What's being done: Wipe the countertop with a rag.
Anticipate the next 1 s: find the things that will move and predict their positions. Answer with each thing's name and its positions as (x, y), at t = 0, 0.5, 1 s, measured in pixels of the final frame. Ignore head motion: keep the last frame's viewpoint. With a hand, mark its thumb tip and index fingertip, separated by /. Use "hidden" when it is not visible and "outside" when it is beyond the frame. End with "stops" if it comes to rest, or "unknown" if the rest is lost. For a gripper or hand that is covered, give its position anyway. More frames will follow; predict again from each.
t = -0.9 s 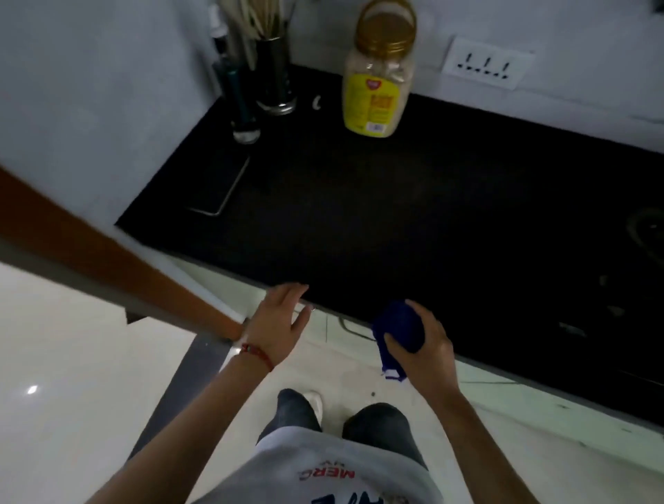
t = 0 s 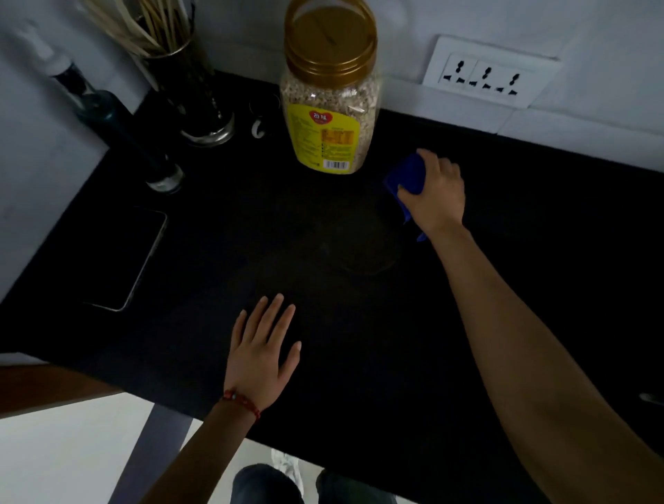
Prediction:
blue rag: (409, 183) (397, 177) (394, 194)
left hand: (298, 333)/(290, 307) (298, 333)/(289, 309) (289, 351)/(292, 321)
right hand: (402, 186)/(424, 148) (392, 192)/(412, 154) (372, 355)/(394, 326)

